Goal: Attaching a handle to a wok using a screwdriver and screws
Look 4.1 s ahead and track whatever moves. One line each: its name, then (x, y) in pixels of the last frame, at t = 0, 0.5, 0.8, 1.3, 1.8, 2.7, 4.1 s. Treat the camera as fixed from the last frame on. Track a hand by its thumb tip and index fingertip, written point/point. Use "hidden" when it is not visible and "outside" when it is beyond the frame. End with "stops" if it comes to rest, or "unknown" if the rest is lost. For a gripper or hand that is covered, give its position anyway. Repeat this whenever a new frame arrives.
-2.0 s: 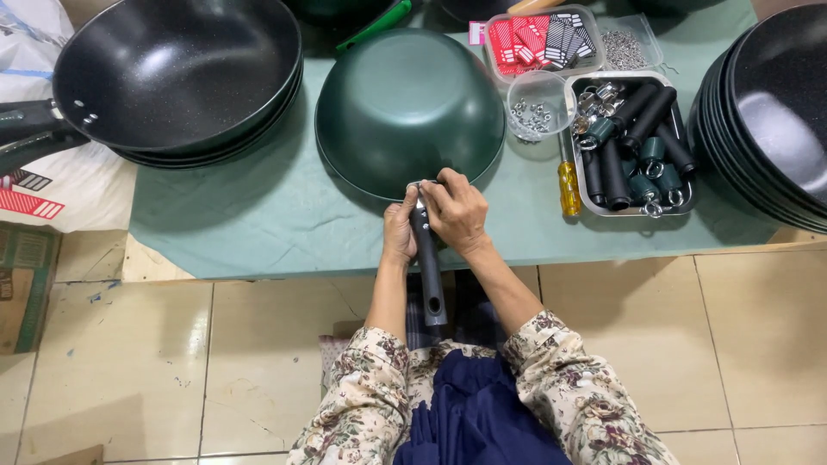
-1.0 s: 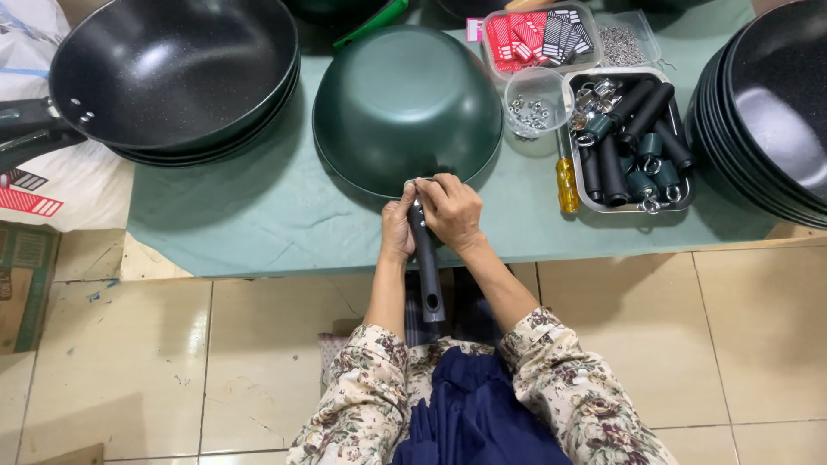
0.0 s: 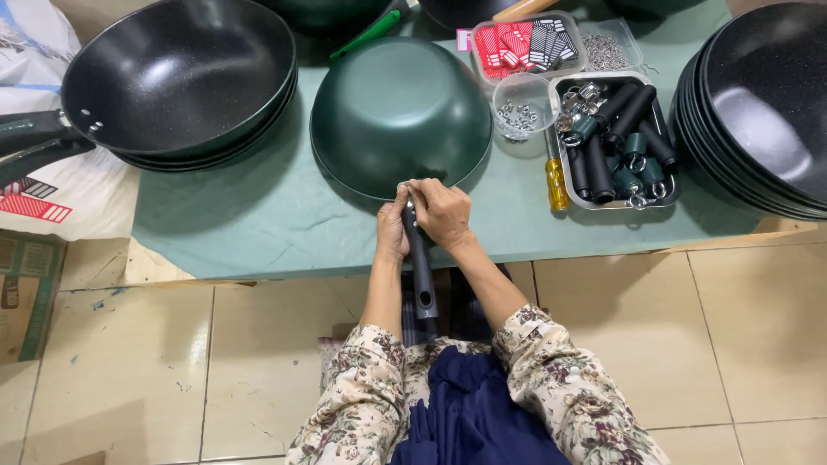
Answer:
black wok handle with metal bracket: (419, 258) (417, 260) (417, 260) (413, 263) (413, 260) (411, 204) (411, 204)
left hand: (407, 184)/(411, 206) (406, 186)/(403, 208) (405, 200)/(405, 212) (409, 207)/(390, 211) (412, 213)/(388, 207) (502, 110)/(506, 106) (498, 87)/(494, 92)
right hand: (411, 187)/(413, 187) (410, 192)/(412, 188) (410, 195)/(412, 189) (411, 195)/(413, 187) (413, 192)/(415, 184) (521, 105)/(517, 103) (513, 96)/(508, 105)

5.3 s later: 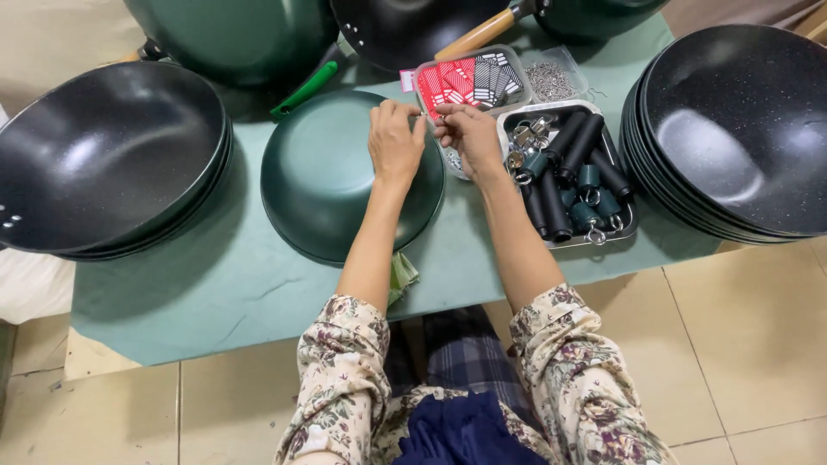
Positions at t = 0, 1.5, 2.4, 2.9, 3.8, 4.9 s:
dark green wok: (346, 177) (346, 177) (348, 166) (344, 163) stops
black wok handle with metal bracket: (368, 263) (368, 263) (380, 304) (374, 301) (376, 295) (382, 290)
small silver screw: (430, 119) (398, 141) (416, 156) (421, 161) (381, 228) (380, 222)
left hand: (422, 121)/(416, 117) (322, 252)/(310, 249) (367, 245)/(337, 246) (360, 229)/(327, 222) (355, 227)/(351, 224) (360, 227)/(360, 222)
right hand: (446, 118)/(438, 108) (401, 144)/(398, 137) (417, 160)/(414, 154) (424, 165)/(420, 158) (385, 231)/(384, 224) (381, 224)/(384, 216)

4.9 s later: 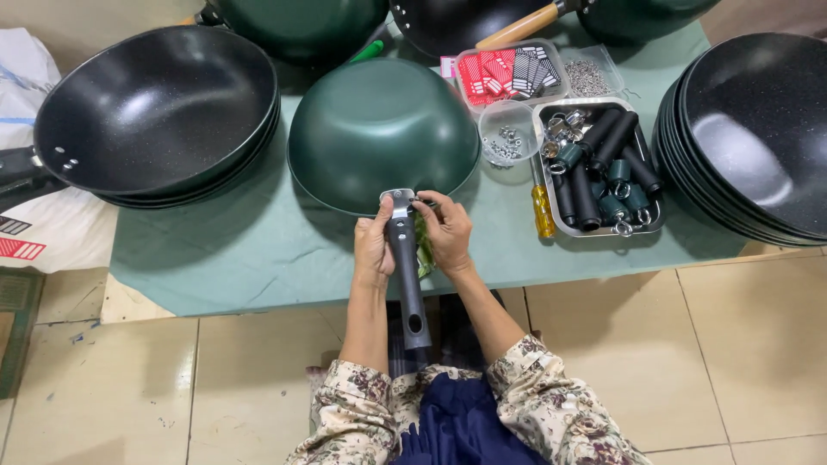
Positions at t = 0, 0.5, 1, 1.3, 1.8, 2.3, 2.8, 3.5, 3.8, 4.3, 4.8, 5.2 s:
small silver screw: (415, 199) (454, 195) hidden hidden hidden hidden hidden hidden hidden hidden hidden hidden
left hand: (390, 207)/(390, 202) (390, 212)/(385, 204) (395, 203)/(389, 193) (391, 202)/(385, 192) (397, 200)/(390, 188) (400, 198)/(395, 188) (400, 195)/(393, 183) (396, 196)/(390, 186) (395, 200)/(390, 191) (392, 201)/(387, 192) stops
right hand: (415, 202)/(420, 194) (458, 196)/(455, 195) (414, 209)/(421, 201) (409, 208)/(424, 205) (414, 205)/(424, 206) (418, 201)/(419, 193) (420, 203)/(425, 185) (418, 205)/(422, 189) (419, 202)/(420, 193) (419, 199)/(421, 189) (414, 204)/(412, 198) (412, 204)/(408, 193)

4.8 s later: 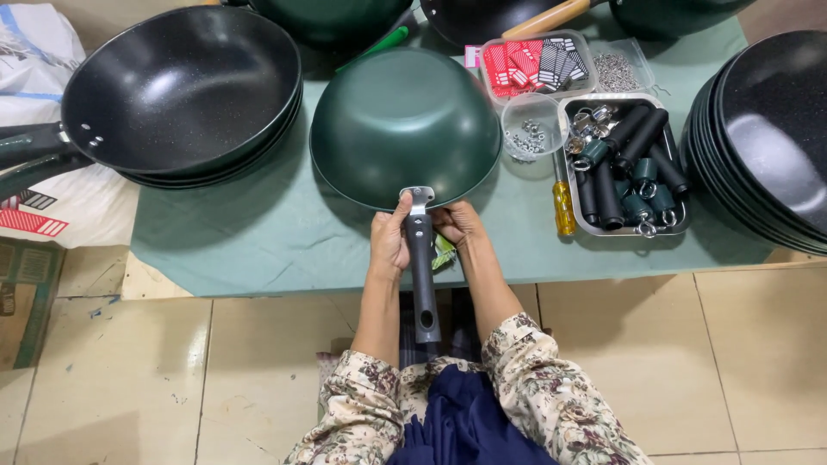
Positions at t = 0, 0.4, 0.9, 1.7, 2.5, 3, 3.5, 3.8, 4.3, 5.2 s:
right hand: (432, 200)/(430, 193) (430, 199)/(426, 188) (430, 200)/(428, 187) (427, 196)/(432, 182) (429, 196)/(428, 184) (427, 199)/(426, 184) (424, 200)/(426, 190) (423, 201)/(427, 189) (449, 195)/(446, 199) (458, 190)/(449, 195)

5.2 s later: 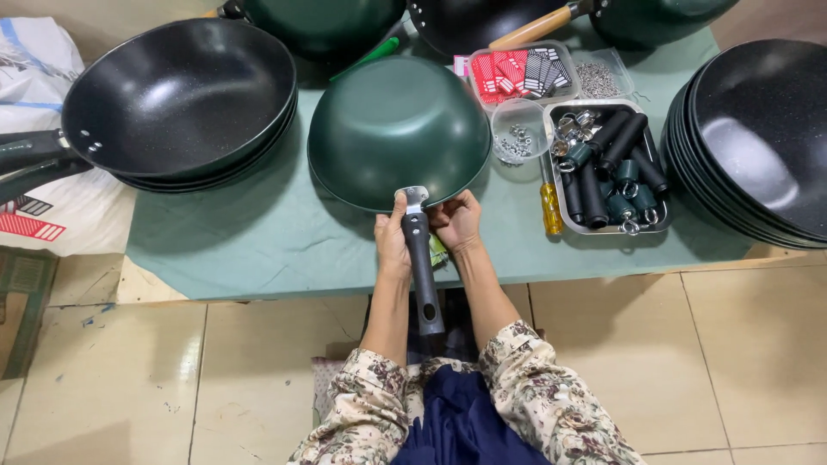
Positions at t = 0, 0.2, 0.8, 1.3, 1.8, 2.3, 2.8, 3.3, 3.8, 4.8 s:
right hand: (452, 193)/(444, 198) (452, 197)/(450, 201) (455, 195)/(448, 183) (432, 195)/(425, 184) (428, 200)/(424, 192) (426, 199)/(423, 192) (422, 200)/(428, 192) (434, 201)/(424, 193) (420, 200)/(426, 193) (421, 201)/(426, 199)

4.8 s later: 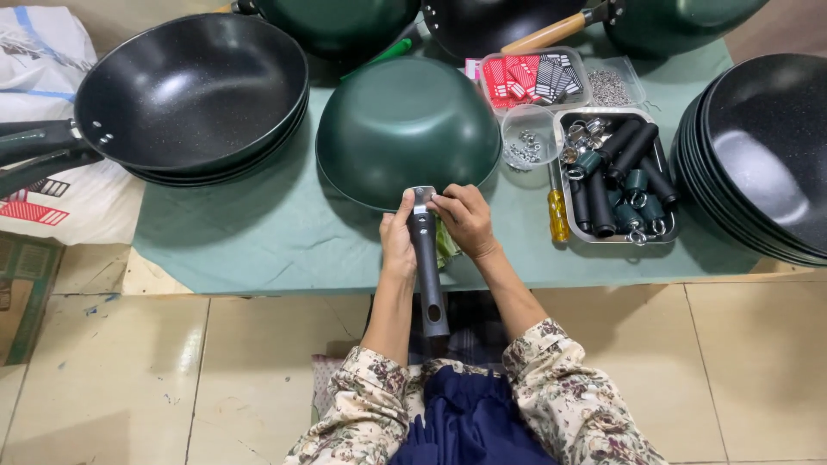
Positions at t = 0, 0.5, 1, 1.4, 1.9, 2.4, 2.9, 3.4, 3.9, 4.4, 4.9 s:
right hand: (430, 200)/(436, 198) (434, 198)/(437, 197) (432, 197)/(436, 195) (431, 204)/(433, 188) (433, 205)/(435, 189) (437, 199)/(433, 198) (429, 200)/(445, 200) (444, 200)/(438, 191) (467, 207)/(446, 210) (445, 197)/(435, 195) (435, 200)/(435, 198)

